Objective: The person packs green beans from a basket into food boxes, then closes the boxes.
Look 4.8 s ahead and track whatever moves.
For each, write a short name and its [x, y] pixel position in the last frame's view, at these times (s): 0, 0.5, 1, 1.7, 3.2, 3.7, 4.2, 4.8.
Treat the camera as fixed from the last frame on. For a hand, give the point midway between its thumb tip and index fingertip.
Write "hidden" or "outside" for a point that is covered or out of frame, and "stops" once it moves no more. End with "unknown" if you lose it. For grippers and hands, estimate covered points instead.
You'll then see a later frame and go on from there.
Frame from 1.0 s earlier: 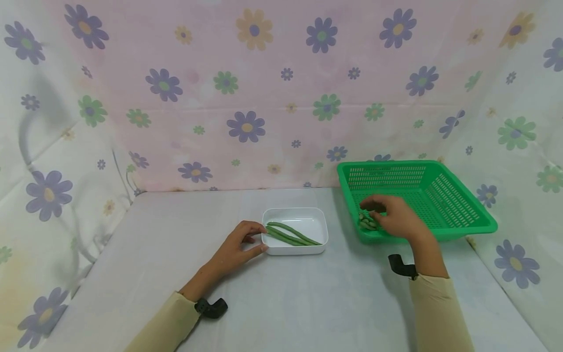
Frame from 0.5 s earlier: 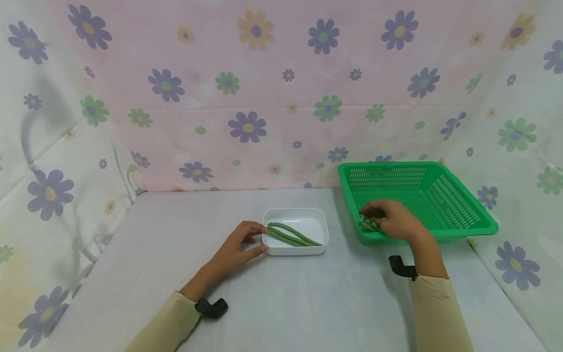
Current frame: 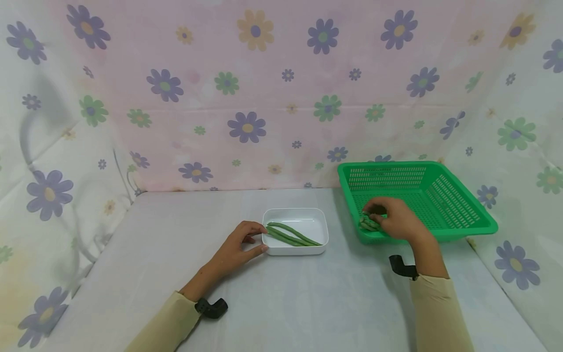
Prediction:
green bean: [374, 221] [375, 214] [372, 203] [361, 192] [312, 215] [301, 216] [289, 223] [289, 230]
right hand: [361, 216] [363, 205] [363, 195] [354, 185] [300, 206] [290, 216] [287, 225] [291, 230]

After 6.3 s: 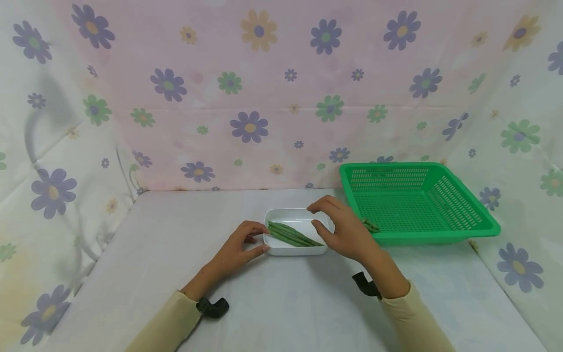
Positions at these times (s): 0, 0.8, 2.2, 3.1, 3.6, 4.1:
green bean: hidden hidden [377, 227] [376, 226] [377, 221] [375, 211]
right hand: [304, 218] [343, 198] [372, 226] [370, 226] [371, 217] [371, 204]

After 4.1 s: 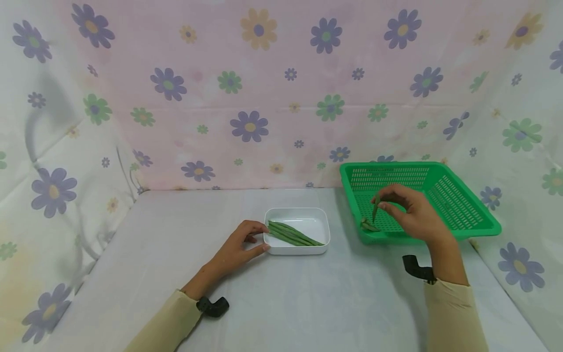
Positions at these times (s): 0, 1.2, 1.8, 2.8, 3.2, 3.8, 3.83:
green bean: [375, 210] [355, 193] [332, 197] [311, 215] [304, 219] [292, 230] [292, 230]
right hand: [372, 204] [353, 186] [327, 192] [298, 210] [295, 216] [293, 227] [293, 227]

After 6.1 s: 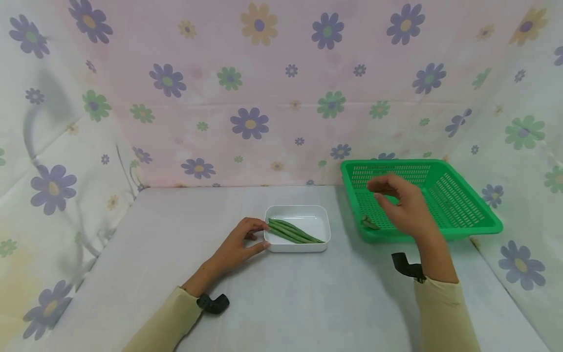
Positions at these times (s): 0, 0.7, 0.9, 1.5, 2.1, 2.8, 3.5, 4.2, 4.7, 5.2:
green bean: hidden hidden [373, 221] [373, 221] [372, 214] [371, 196] [354, 189] [324, 199] [312, 208] [305, 216]
right hand: [365, 191] [360, 213] [361, 216] [364, 220] [365, 213] [365, 196] [347, 192] [318, 202] [304, 210] [298, 218]

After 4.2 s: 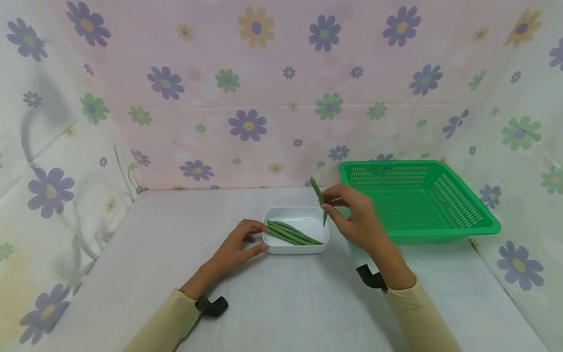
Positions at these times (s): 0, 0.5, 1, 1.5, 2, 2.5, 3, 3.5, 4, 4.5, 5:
green bean: [322, 200] [310, 209] [304, 217] [298, 220] [296, 227] stops
right hand: [316, 204] [303, 211] [296, 219] [294, 224] [296, 227] [297, 229] [295, 227] [304, 218] [330, 203] [354, 195] [364, 205]

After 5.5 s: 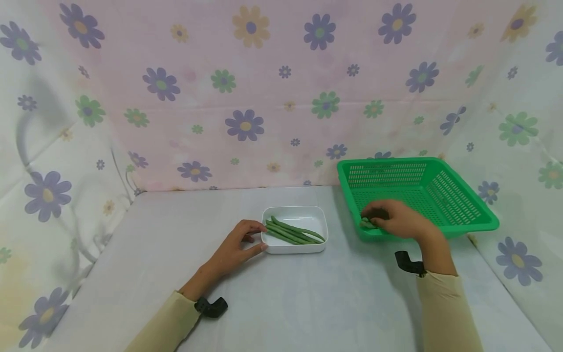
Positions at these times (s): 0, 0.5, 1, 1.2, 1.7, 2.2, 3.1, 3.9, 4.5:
green bean: [372, 222] [372, 222] [372, 221] [373, 219] [371, 204] [366, 189] [339, 192] [311, 211] [301, 220]
right hand: [361, 218] [362, 221] [365, 221] [366, 218] [364, 205] [361, 193] [336, 198] [305, 215] [296, 225]

